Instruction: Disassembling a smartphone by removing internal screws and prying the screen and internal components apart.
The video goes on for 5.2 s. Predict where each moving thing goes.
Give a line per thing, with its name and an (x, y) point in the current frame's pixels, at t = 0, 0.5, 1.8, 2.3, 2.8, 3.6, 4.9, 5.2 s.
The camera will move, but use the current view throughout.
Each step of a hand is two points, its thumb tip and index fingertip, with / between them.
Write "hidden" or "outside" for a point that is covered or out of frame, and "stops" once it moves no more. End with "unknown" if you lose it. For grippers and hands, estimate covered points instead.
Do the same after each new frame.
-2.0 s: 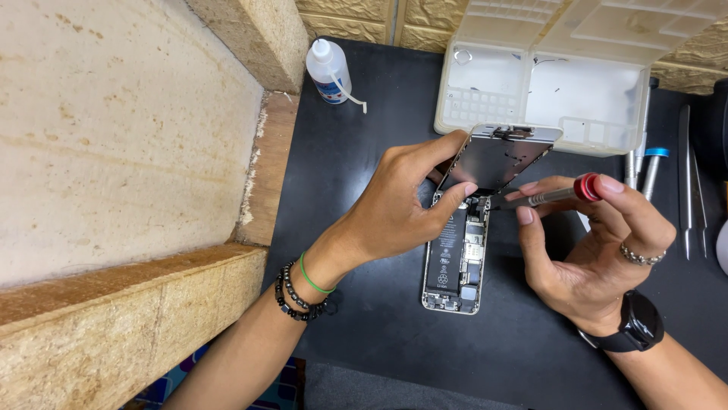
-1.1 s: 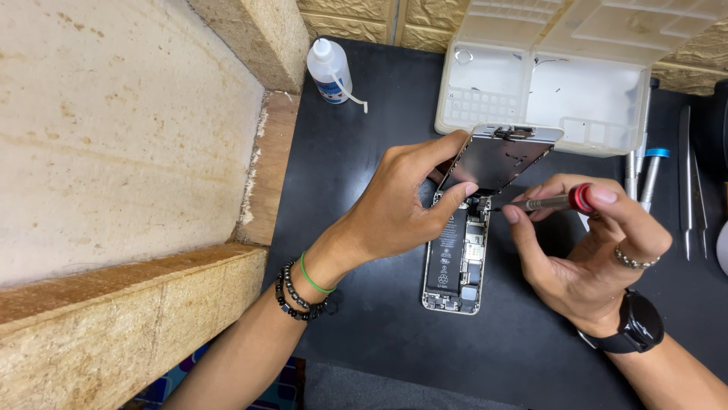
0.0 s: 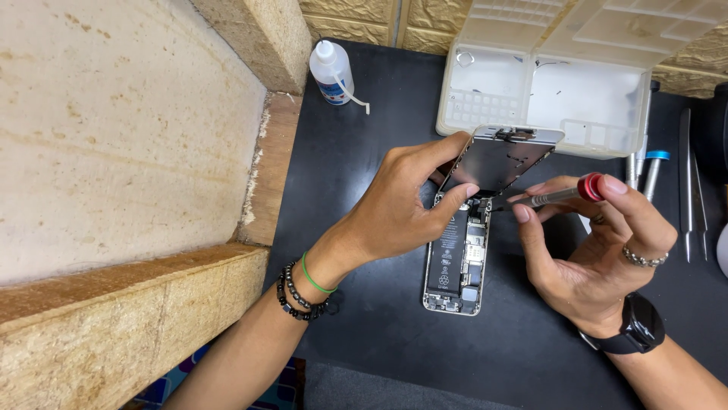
red-capped screwdriver: (551, 197) (553, 197) (551, 193) (635, 172) outside (664, 183) stops
green-capped screwdriver: hidden hidden hidden hidden hidden hidden (580, 170) (596, 180)
left hand: (472, 184)/(479, 148) (473, 184)/(478, 152) (471, 185)/(479, 148) (466, 186)/(480, 155) (472, 186)/(485, 160) (474, 189)/(475, 175) (467, 184)/(483, 146) (468, 185)/(476, 149)
right hand: (521, 203)/(604, 189) (522, 200)/(607, 193) (526, 194)/(602, 181) (601, 175)/(640, 184) (706, 163)/outside (626, 173)/(663, 131) (585, 168)/(635, 138) (579, 176)/(672, 148)

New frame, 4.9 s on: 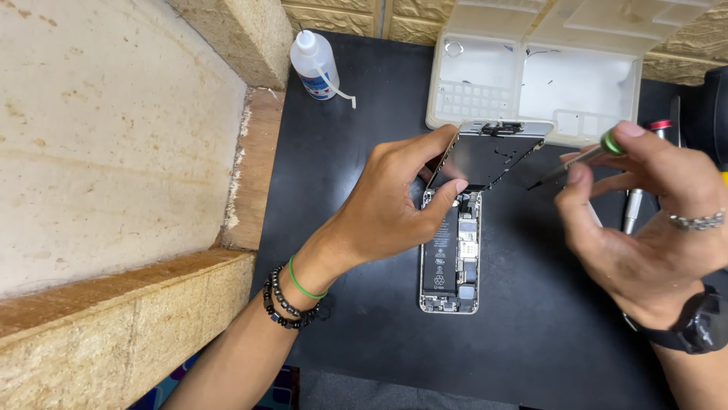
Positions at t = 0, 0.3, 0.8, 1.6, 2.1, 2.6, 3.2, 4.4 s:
green-capped screwdriver: (574, 163) (592, 173) (546, 197) (535, 201) (531, 205) (523, 207) (530, 210) (535, 201)
right hand: (579, 160)/(631, 128) (573, 169)/(670, 138) (531, 194)/(606, 185) (523, 197)/(594, 208) (513, 203)/(611, 247) (497, 205)/(570, 215) (517, 210)/(589, 209) (509, 209)/(588, 194)

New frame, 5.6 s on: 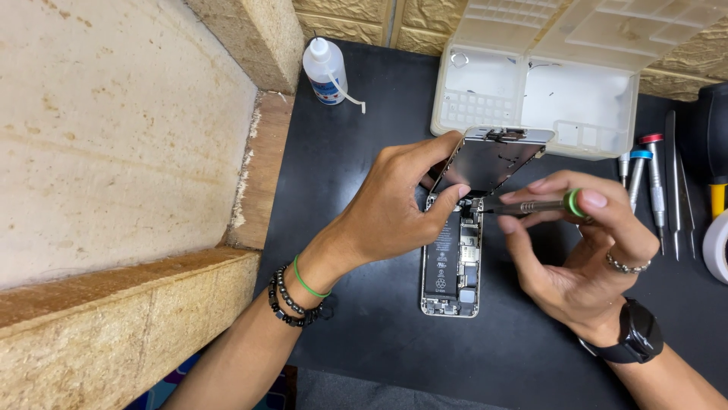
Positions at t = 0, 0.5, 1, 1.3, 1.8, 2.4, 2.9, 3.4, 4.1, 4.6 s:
green-capped screwdriver: (536, 206) (539, 202) (546, 200) (552, 200) (545, 198) (542, 201) (548, 201) (538, 203) (546, 203) (579, 186)
right hand: (510, 214)/(592, 202) (515, 207)/(590, 196) (518, 208)/(598, 188) (521, 205)/(605, 195) (517, 207)/(595, 184) (510, 209)/(595, 192) (515, 207)/(600, 190) (504, 213)/(588, 195) (517, 210)/(582, 197) (543, 195)/(655, 157)

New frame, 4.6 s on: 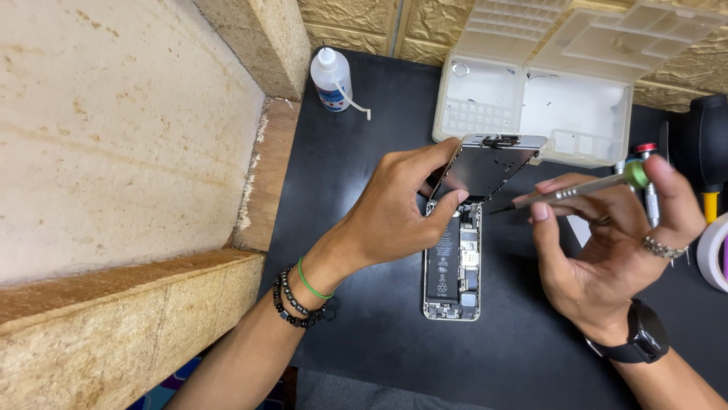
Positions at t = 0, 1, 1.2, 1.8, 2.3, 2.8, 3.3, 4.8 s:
green-capped screwdriver: (574, 191) (536, 207) (540, 207) (540, 208) (538, 207) (535, 207) (540, 212) (702, 142)
right hand: (540, 200)/(645, 165) (517, 214)/(585, 205) (521, 213)/(588, 205) (519, 214)/(585, 205) (515, 213)/(576, 201) (514, 216)/(585, 196) (513, 220)/(588, 202) (674, 148)/(662, 164)

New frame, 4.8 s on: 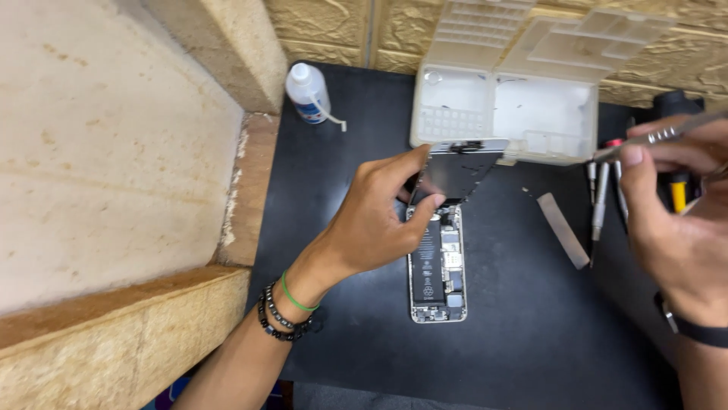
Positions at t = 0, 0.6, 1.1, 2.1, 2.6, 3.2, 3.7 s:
green-capped screwdriver: (660, 136) (699, 104) (587, 104) (634, 230) (637, 253) (635, 222) (561, 210)
tiny metal bracket: hidden hidden (502, 144) (491, 224) (490, 235) (493, 244) hidden
left hand: (438, 194)/(449, 167) (442, 195)/(433, 190) (442, 191)/(450, 143) (506, 276)/(494, 216) (490, 247)/(494, 239) (486, 246)/(495, 241) (435, 215)/(425, 237)
right hand: (635, 142)/(626, 158) (665, 108)/outside (566, 112)/(664, 62) (579, 217)/(586, 247) (582, 238)/outside (594, 218)/outside (531, 217)/(628, 195)

